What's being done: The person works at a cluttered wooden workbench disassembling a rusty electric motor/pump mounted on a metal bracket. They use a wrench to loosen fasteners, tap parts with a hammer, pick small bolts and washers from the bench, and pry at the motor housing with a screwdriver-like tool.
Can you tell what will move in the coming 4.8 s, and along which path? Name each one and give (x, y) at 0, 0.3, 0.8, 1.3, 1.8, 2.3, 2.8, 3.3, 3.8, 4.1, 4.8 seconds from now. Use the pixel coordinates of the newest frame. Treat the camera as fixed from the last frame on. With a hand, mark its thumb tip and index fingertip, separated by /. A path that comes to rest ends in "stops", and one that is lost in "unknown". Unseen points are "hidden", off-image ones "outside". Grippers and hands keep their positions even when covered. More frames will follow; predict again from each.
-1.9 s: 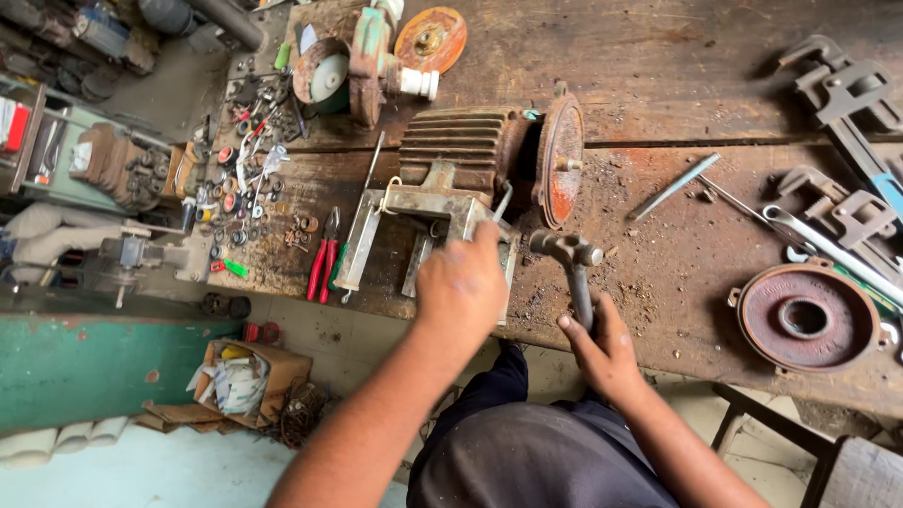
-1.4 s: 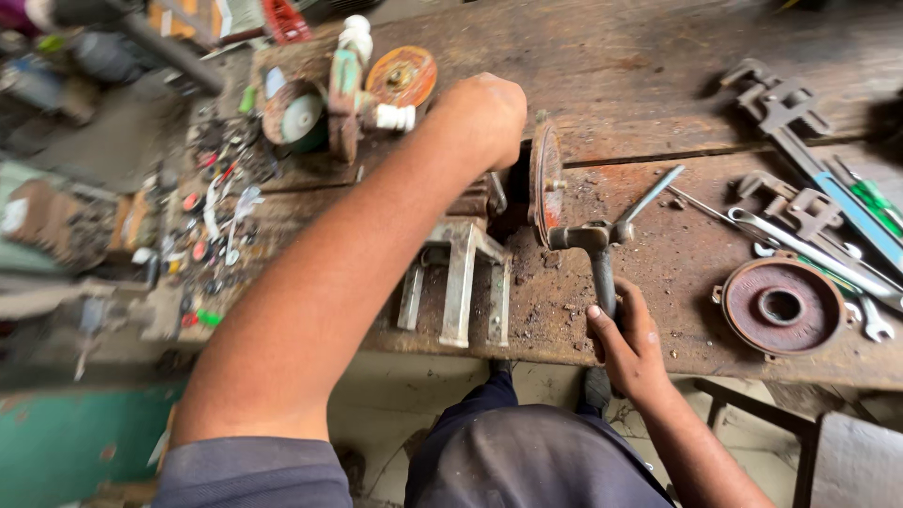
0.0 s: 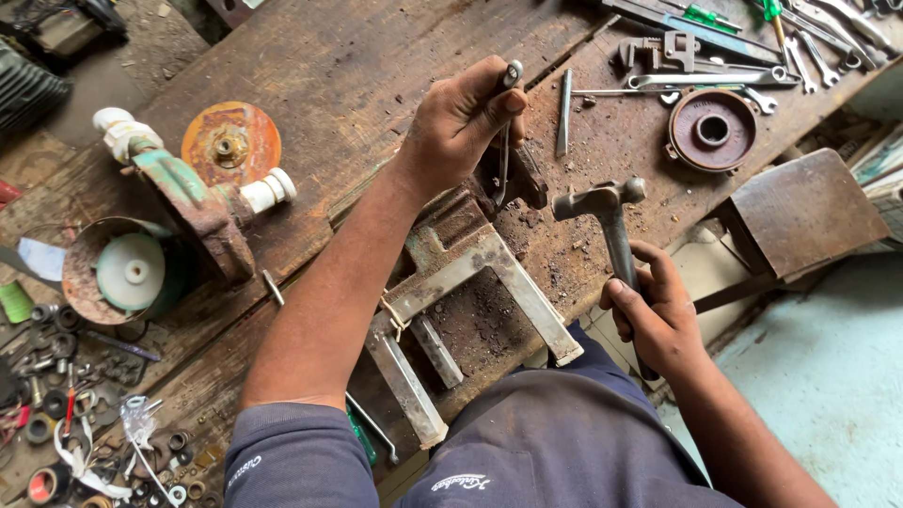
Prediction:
ball-peen hammer: (618, 251) (616, 248) (617, 250) (608, 246) (619, 227) (601, 222) (604, 218) (601, 217) (603, 216) (626, 205) (596, 224)
long ring spanner: (505, 141) (522, 150) (520, 145) (521, 154) (562, 105) (568, 110) (564, 110) (572, 121) (565, 126) (581, 137) (543, 139)
left hand: (515, 102)/(518, 110) (541, 113)/(537, 130) (548, 107)/(545, 117) (552, 119)/(547, 125) (556, 126)/(555, 143) (576, 131)/(559, 137) (573, 135)/(557, 139) (582, 145)/(558, 145) (587, 148)/(558, 154) (591, 153)/(561, 153) (570, 158)/(543, 156)
right hand: (615, 285)/(623, 246) (613, 287)/(620, 246) (614, 291)/(624, 250) (605, 287)/(614, 245) (614, 260)/(624, 221) (600, 252)/(601, 220) (608, 247)/(607, 220) (603, 248)/(602, 224) (609, 246)/(608, 222) (625, 233)/(632, 213) (598, 253)/(600, 232)

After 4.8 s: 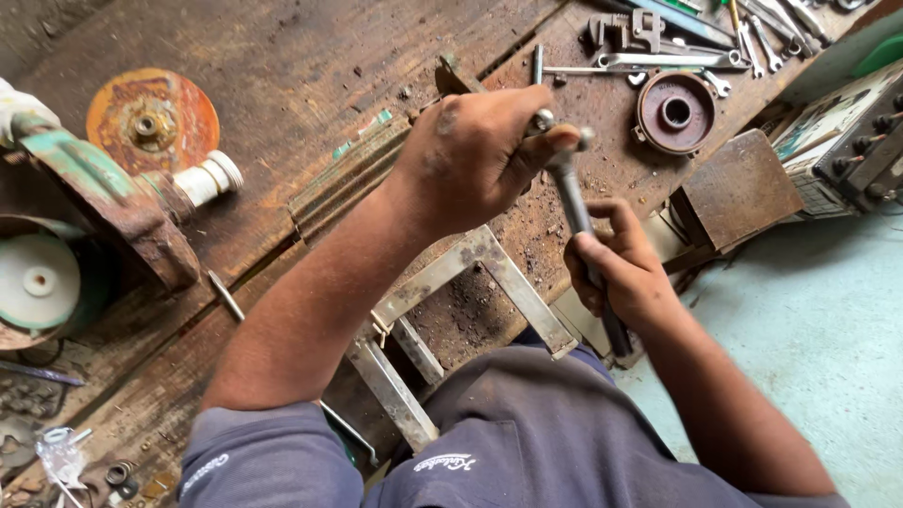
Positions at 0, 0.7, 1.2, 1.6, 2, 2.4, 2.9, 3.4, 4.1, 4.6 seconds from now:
ball-peen hammer: (576, 209) (610, 187) (590, 196) (601, 191) (595, 199) (563, 199) (570, 199) (574, 208) (583, 220) (576, 199)
long ring spanner: (540, 121) (545, 131) (539, 137) (539, 144) (536, 147) (495, 138) (530, 130) (551, 129) (530, 113) (554, 112)
left hand: (575, 144)/(536, 140) (574, 148)/(538, 138) (575, 149)/(535, 144) (583, 155)/(537, 143) (577, 172)/(529, 144) (494, 149)/(514, 161) (529, 149)/(511, 177) (538, 148)/(527, 179) (521, 136)/(517, 167) (553, 137)/(547, 165)
right hand: (579, 238)/(578, 217) (609, 214)/(614, 196) (590, 226)/(591, 204) (606, 218)/(608, 201) (597, 229)/(599, 209) (568, 224)/(561, 196) (574, 226)/(567, 192) (580, 239)/(580, 205) (592, 250)/(588, 214) (586, 224)/(578, 197)

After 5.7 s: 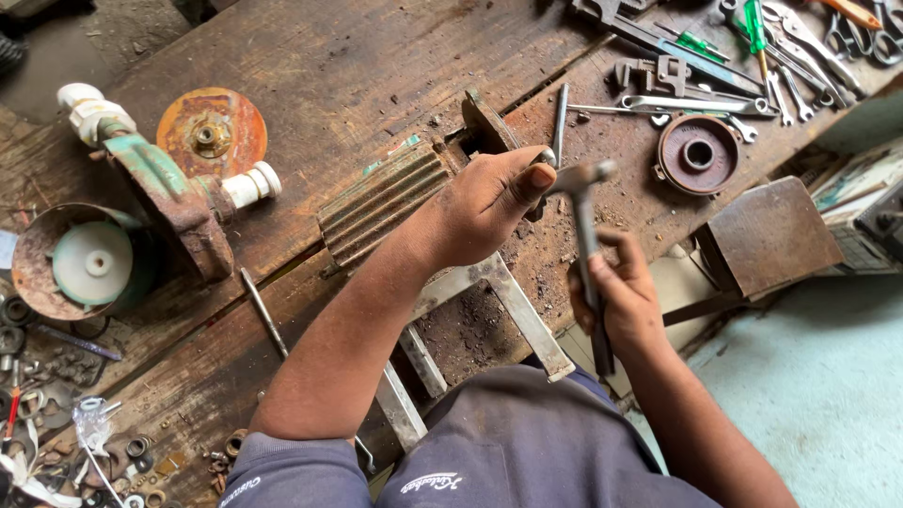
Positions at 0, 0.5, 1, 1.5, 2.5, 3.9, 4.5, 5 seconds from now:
ball-peen hammer: (586, 237) (599, 232) (652, 238) (614, 179) (626, 174) stops
long ring spanner: (545, 158) (560, 172) (559, 195) (381, 427) (598, 373) (289, 371) stops
left hand: (546, 179)/(531, 206) (551, 194)/(546, 205) (559, 211)/(535, 222) outside/(386, 501) (592, 416)/(593, 404) (308, 403)/(296, 388) (322, 384)/(310, 392) (445, 350)/(434, 365)
right hand: (592, 258)/(587, 238) (607, 252)/(608, 235) (655, 260)/(658, 233) (619, 211)/(624, 178) (639, 307)/(626, 307) (527, 436)/(517, 415) (736, 212)/(752, 198) (753, 133)/(761, 107)

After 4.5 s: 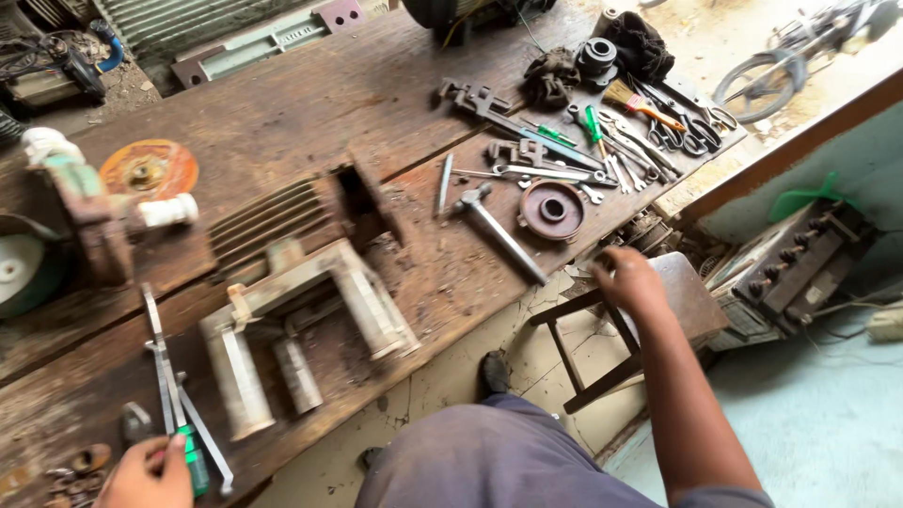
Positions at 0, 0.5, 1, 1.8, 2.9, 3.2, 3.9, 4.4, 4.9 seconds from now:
small open-ended spanner: (631, 169) (631, 169) (631, 169) (635, 191) (374, 210) (366, 217) (405, 248) (629, 212) (622, 162)
left hand: (183, 406)/(169, 416) (323, 385)/(311, 401) (342, 361)/(329, 381) (369, 318)/(354, 329) (297, 310)/(285, 312) (317, 326)/(300, 320) (318, 330)/(300, 325) (313, 351)/(298, 348) (351, 368)/(329, 358)
right hand: (577, 260)/(592, 251) (600, 206)/(604, 188) (616, 207)/(621, 189) (626, 204)/(637, 182) (390, 206)/(386, 194) (377, 216)/(375, 203) (428, 277)/(419, 247) (635, 220)/(636, 219) (628, 188)/(643, 181)

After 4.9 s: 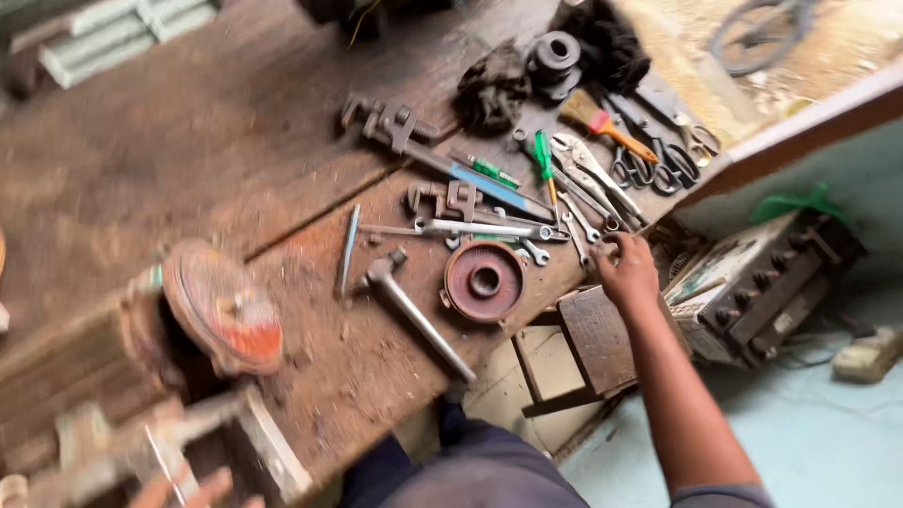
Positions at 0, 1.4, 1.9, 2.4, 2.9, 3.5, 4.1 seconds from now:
small ring spanner: hidden (278, 366) (229, 353) (212, 368) (212, 375) (224, 370) (230, 369)
left hand: (244, 475)/(217, 463) outside (175, 427)/(151, 386) (184, 414)/(162, 378) (196, 419)/(176, 384) (188, 405)/(172, 375) (199, 398)/(180, 379)
right hand: (584, 237)/(604, 226) (308, 358)/(290, 349) (244, 350)/(244, 341) (220, 366)/(217, 355) (230, 403)/(221, 377) (245, 395)/(233, 373) (239, 387)/(241, 372)

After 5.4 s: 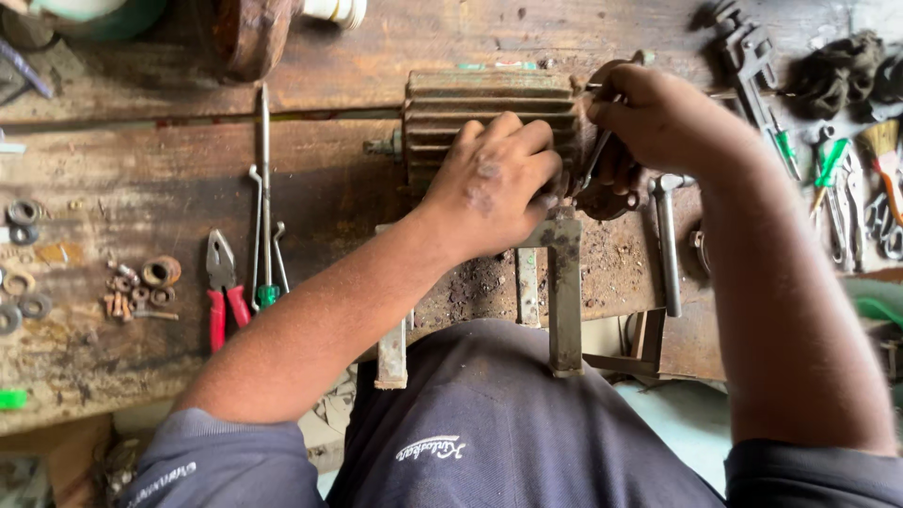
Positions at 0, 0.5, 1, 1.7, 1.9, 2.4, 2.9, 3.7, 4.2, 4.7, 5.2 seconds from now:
small ring spanner: (595, 152) (597, 159) (593, 151) (609, 159) (604, 155) (608, 191) (614, 145) (614, 160) (619, 174) (628, 174) (623, 197)
left hand: (538, 206)/(542, 177) (547, 199)/(546, 168) (546, 151)/(536, 133) (545, 158)/(536, 131) (547, 161)/(538, 127) (543, 155)/(534, 131) (534, 146)/(539, 120) (526, 138)/(543, 112) (550, 137)/(545, 119) (556, 142)/(552, 122) (562, 143)/(558, 119)
right hand: (595, 110)/(591, 114) (605, 120)/(613, 117) (591, 110)/(600, 119) (610, 140)/(615, 147) (607, 122)/(606, 129) (614, 178)/(619, 181) (610, 109)/(600, 104) (626, 131)/(625, 143) (634, 155)/(634, 162) (646, 154)/(643, 164) (643, 178)/(645, 182)

